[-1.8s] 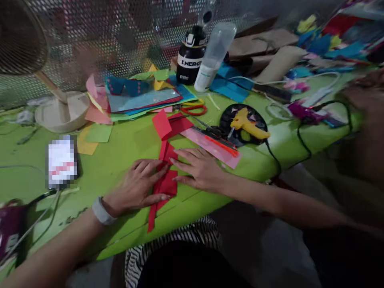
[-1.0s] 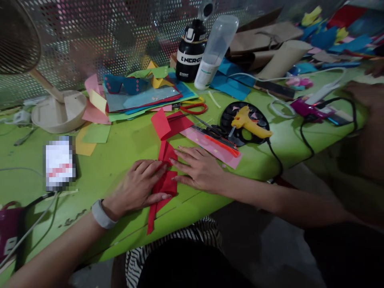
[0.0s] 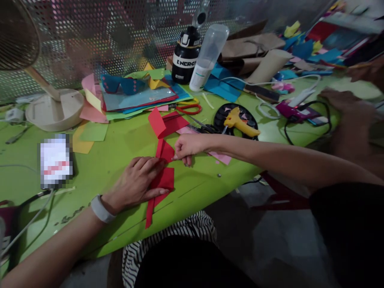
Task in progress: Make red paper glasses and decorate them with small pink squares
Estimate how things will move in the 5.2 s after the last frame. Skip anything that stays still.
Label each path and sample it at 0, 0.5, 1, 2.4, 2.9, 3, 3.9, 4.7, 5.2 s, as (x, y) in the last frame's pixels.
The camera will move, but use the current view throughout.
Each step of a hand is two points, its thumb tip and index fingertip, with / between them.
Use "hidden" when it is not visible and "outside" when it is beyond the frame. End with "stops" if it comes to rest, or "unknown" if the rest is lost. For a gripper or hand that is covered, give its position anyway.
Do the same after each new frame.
red folded paper glasses: (162, 170) (162, 171) (161, 171) (161, 170) (161, 169) (161, 169) (161, 178) (157, 170) (158, 171)
left hand: (167, 194)/(165, 164) (167, 193)/(165, 164) (167, 191)/(168, 165) (163, 166)/(156, 173) (161, 166)/(157, 172) (161, 166)/(155, 171) (144, 172)/(145, 173) (152, 184)/(152, 182) (156, 185)/(155, 180)
right hand: (170, 163)/(180, 159) (170, 164)/(182, 161) (168, 168)/(182, 160) (169, 165)/(182, 161) (171, 162)/(182, 161) (171, 162)/(183, 161) (166, 168)/(168, 167) (159, 168)/(159, 168) (166, 175)/(165, 170)

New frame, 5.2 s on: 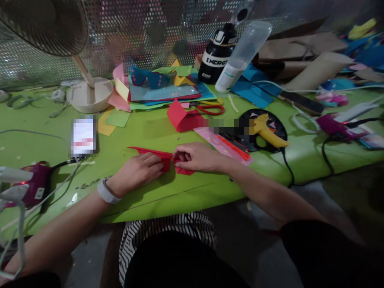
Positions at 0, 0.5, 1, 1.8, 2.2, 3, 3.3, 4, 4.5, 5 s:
left hand: (164, 172)/(165, 168) (162, 175)/(166, 165) (163, 169)/(162, 166) (160, 161)/(158, 165) (160, 162)/(158, 166) (160, 162)/(157, 166) (160, 166)/(156, 168) (164, 163)/(162, 165) (161, 165)/(156, 169) (161, 169)/(164, 168)
right hand: (176, 166)/(175, 161) (170, 168)/(174, 160) (170, 159)/(173, 158) (172, 157)/(172, 156) (168, 162)/(172, 156) (176, 186)/(163, 161) (178, 188)/(163, 161) (180, 189)/(163, 162) (179, 190)/(163, 163) (180, 189)/(166, 166)

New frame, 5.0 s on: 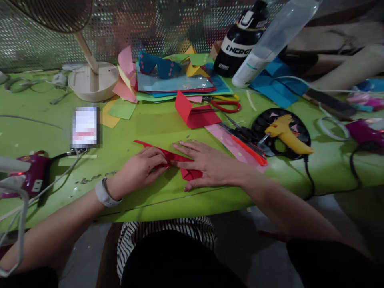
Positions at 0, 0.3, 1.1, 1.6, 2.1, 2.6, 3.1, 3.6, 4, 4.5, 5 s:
red folded paper glasses: (171, 158) (172, 158) (172, 158) (175, 159) (174, 159) (176, 161) stops
left hand: (168, 169)/(171, 167) (165, 174)/(171, 169) (168, 192)/(171, 169) (170, 191)/(169, 174) (170, 192)/(167, 174) (170, 190)/(160, 182) (166, 189)/(168, 180) (180, 169)/(172, 175) (175, 169)/(162, 179) (170, 177)/(153, 187) (170, 172)/(152, 185)

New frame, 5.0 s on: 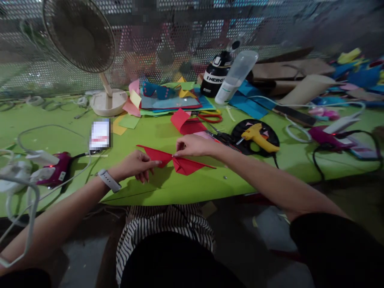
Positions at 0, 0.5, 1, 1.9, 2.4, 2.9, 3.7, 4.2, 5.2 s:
red folded paper glasses: (172, 158) (174, 158) (168, 156) (167, 157) (167, 156) (166, 151) stops
left hand: (165, 163)/(152, 174) (165, 156)/(168, 149) (166, 163)/(167, 150) (168, 167)/(170, 150) stops
right hand: (173, 157)/(179, 152) (170, 153)/(176, 152) (187, 181)/(179, 166) (182, 173)/(172, 172) (185, 174)/(170, 172) (173, 159)/(175, 157) (177, 169)/(173, 163) (177, 164)/(176, 166) (177, 162)/(179, 165)

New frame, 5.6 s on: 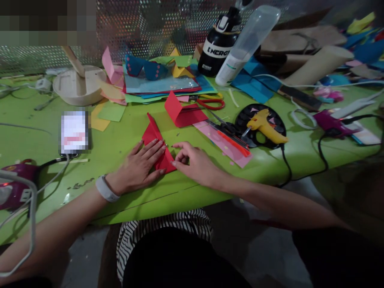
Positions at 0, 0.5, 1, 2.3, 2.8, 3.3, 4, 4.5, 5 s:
left hand: (164, 172)/(169, 147) (168, 176)/(167, 147) (167, 174)/(169, 147) (169, 184)/(169, 160) (170, 184)/(169, 159) (170, 183)/(169, 160) (170, 183)/(168, 161) (169, 180)/(174, 156) (170, 179)/(173, 156)
right hand: (174, 162)/(171, 149) (173, 161)/(172, 152) (172, 162)/(171, 152) (172, 160)/(169, 147) (173, 160)/(168, 147) (172, 159)/(167, 148) (172, 159)/(167, 147) (181, 158)/(175, 148) (180, 160)/(175, 147)

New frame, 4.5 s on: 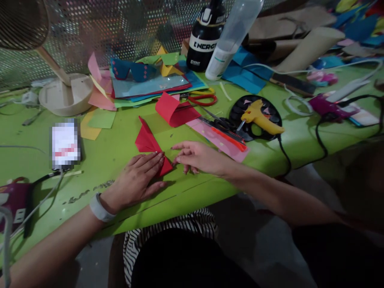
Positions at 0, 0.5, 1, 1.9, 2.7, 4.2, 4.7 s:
left hand: (166, 185)/(169, 159) (166, 184)/(167, 160) (167, 187)/(167, 160) (164, 174)/(168, 161) (164, 175)/(169, 161) (164, 180)/(167, 161) (164, 182)/(166, 165)
right hand: (176, 160)/(169, 150) (175, 163)/(169, 150) (171, 169)/(182, 164) (173, 171)/(189, 162) (170, 169)/(186, 181) (167, 168)/(172, 177) (167, 169)/(171, 179)

